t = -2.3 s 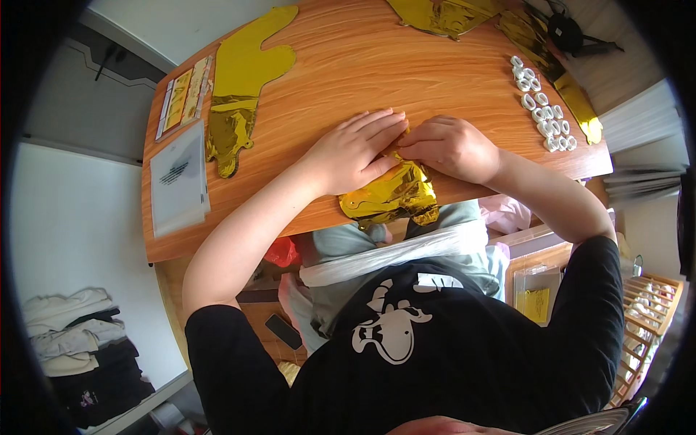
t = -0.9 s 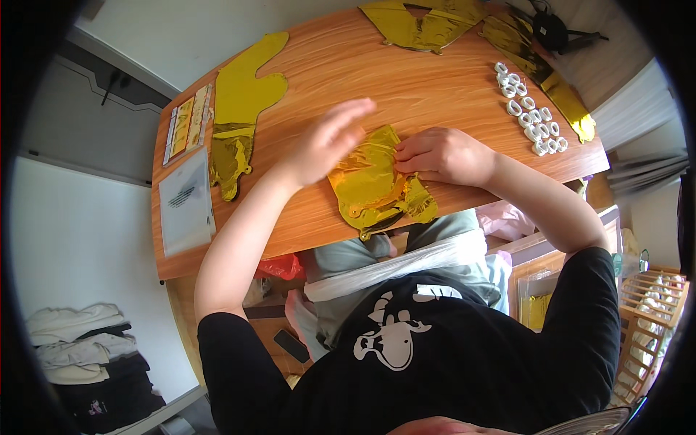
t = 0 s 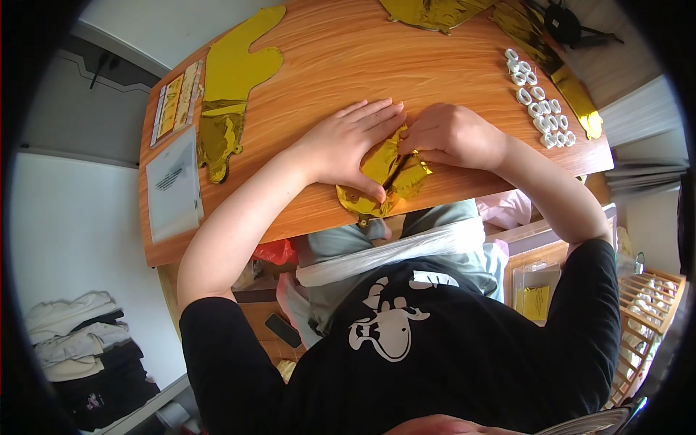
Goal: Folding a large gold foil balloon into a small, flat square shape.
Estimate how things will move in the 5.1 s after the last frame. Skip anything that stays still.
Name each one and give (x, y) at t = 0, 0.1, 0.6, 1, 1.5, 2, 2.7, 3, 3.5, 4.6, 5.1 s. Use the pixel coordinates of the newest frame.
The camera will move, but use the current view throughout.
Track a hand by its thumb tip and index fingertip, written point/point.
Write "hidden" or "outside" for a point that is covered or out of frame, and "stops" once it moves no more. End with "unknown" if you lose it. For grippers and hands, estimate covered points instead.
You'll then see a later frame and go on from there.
left hand: (383, 194)/(403, 112) (381, 191)/(400, 108) (376, 149)/(392, 106) (366, 163)/(371, 125) (373, 172)/(389, 123) (373, 172)/(390, 127) (375, 174)/(391, 129) (375, 173)/(392, 128) (375, 173)/(394, 132) (362, 167)/(389, 125) (343, 197)/(348, 138)
right hand: (422, 158)/(408, 148) (411, 154)/(397, 144) (390, 153)/(378, 132) (397, 165)/(386, 149) (401, 157)/(397, 135) (422, 193)/(425, 176) (438, 195)/(440, 191) (455, 208)/(444, 192) (437, 194)/(416, 180) (388, 154)/(386, 149) (382, 151)/(385, 146)

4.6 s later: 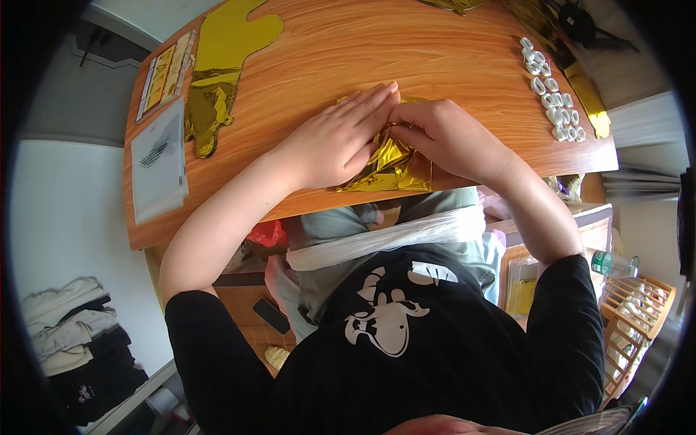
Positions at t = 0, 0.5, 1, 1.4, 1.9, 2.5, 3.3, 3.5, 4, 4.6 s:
gold foil balloon being folded: (385, 147) (385, 145) (385, 143) (385, 144) (385, 145) (386, 143) (392, 132) (388, 133) (388, 127) (382, 126)
left hand: (367, 143)/(400, 99) (344, 175)/(353, 111) (343, 181)/(341, 112) unknown
right hand: (397, 130)/(395, 125) (390, 127)/(393, 122) (392, 126)/(395, 120) (392, 125)/(395, 119) (392, 125)/(394, 120) (395, 123)/(395, 115) (396, 191)/(388, 154) (374, 182)/(377, 146) (390, 167)/(389, 152) (402, 141)/(404, 131)

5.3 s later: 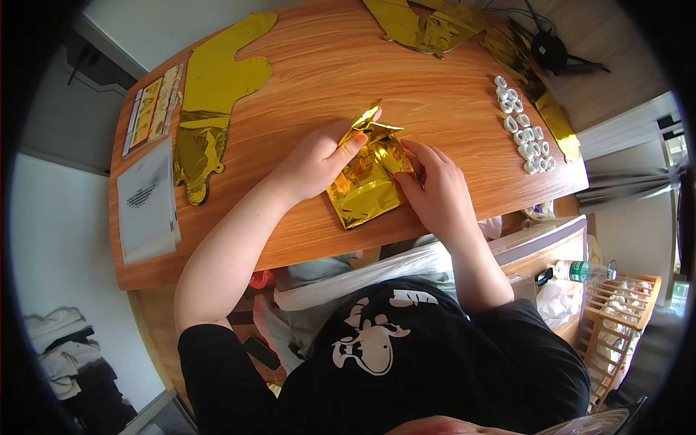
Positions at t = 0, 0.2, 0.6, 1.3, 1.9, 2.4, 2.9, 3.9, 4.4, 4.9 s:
left hand: (365, 135)/(376, 115) (361, 131)/(374, 110) (361, 137)/(374, 108) (358, 175)/(397, 140) (361, 179)/(396, 147) (365, 184)/(396, 147) (365, 193)/(398, 153) (377, 181)/(417, 169) (378, 188)/(409, 175) (378, 191)/(404, 179)
right hand: (401, 173)/(408, 143) (394, 169)/(400, 143) (393, 169)/(378, 152) (417, 182)/(427, 162) (411, 175)/(425, 159) (423, 192)/(414, 178) (427, 194)/(426, 183) (438, 211)/(421, 189) (443, 199)/(431, 184) (434, 199)/(421, 187)

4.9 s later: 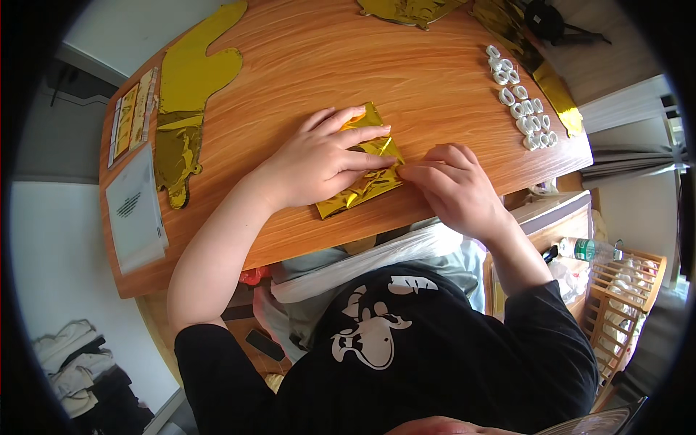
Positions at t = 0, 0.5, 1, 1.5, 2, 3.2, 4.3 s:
left hand: (364, 177)/(391, 162) (357, 183)/(380, 157) (355, 179)/(378, 120) (326, 128)/(329, 95) (352, 205)/(344, 178) (306, 171)/(279, 148) (309, 155)/(316, 109)
right hand: (425, 182)/(409, 170) (405, 169)/(396, 160) (402, 175)/(381, 162) (371, 194)/(367, 177) (355, 161)/(352, 153) (352, 152)/(344, 144) (354, 99)/(334, 108)

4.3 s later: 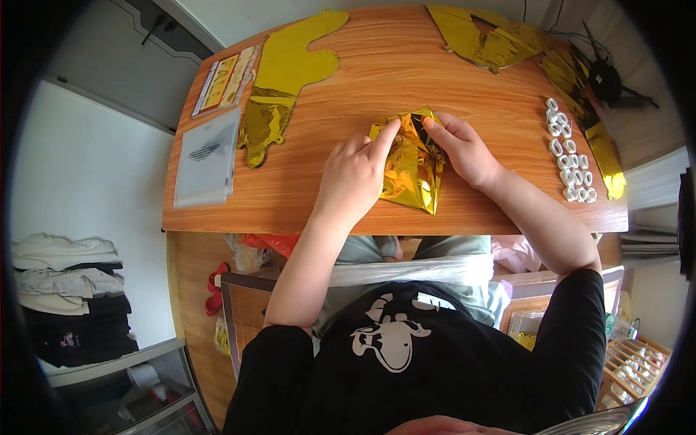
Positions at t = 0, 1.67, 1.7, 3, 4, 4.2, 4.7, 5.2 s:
gold foil balloon being folded: (409, 163) (400, 168) (400, 168) (398, 168) (395, 174) stops
left hand: (377, 157)/(393, 120) (363, 184)/(373, 164) (361, 186)/(374, 167) (368, 236)/(363, 202) (362, 202)/(359, 188) (364, 196)/(363, 185) (364, 193)/(365, 180) (362, 184)/(388, 166)
right hand: (425, 120)/(407, 124) (404, 174)/(398, 164) (403, 174)/(399, 165) (390, 184)/(373, 177) (385, 195)/(376, 183) (383, 194)/(375, 180) (383, 192)/(375, 170) (389, 130)/(385, 127)

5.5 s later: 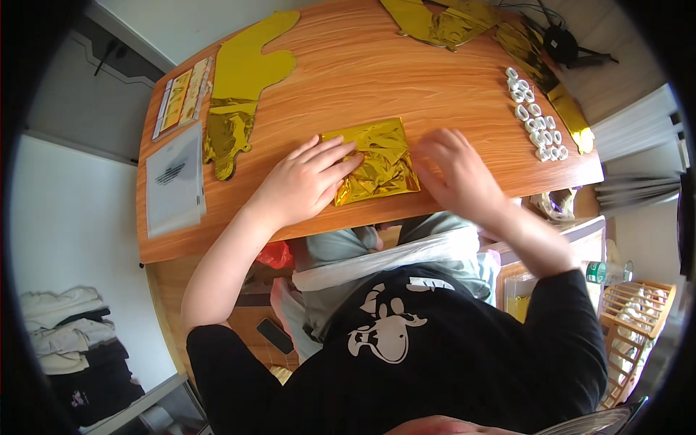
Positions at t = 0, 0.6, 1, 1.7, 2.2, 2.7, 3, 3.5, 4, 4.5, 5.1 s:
gold foil balloon being folded: (370, 161) (368, 170) (367, 169) (367, 169) (397, 171) (408, 166) (410, 169) (433, 181) (536, 158) (564, 212) (533, 174)
printed card with gray back: (183, 97) (183, 97) (183, 97) (183, 97) (183, 97) (187, 94) (190, 95) (229, 84) (363, 138) stops
small white ribbon roll: (513, 85) (513, 85) (513, 85) (513, 85) (513, 85) (513, 85) (513, 85) (513, 85) (513, 85) (508, 85) (397, 109)
left hand: (337, 180)/(359, 157) (343, 196)/(357, 169) (343, 196)/(357, 168) (342, 194)/(349, 153) (208, 104)/(199, 93) (209, 93)/(198, 88) (193, 91)/(192, 88) (174, 130)/(170, 105) (350, 169)/(342, 131) (494, 88)/(496, 79) (375, 125)/(379, 105)
right hand: (415, 169)/(414, 153) (412, 202)/(413, 162) (390, 215)/(393, 166) (378, 238)/(346, 201) (424, 214)/(386, 203) (429, 208)/(391, 199) (431, 214)/(397, 204) (466, 216)/(446, 207) (558, 178)/(554, 164) (573, 226)/(563, 213) (554, 188)/(545, 173)

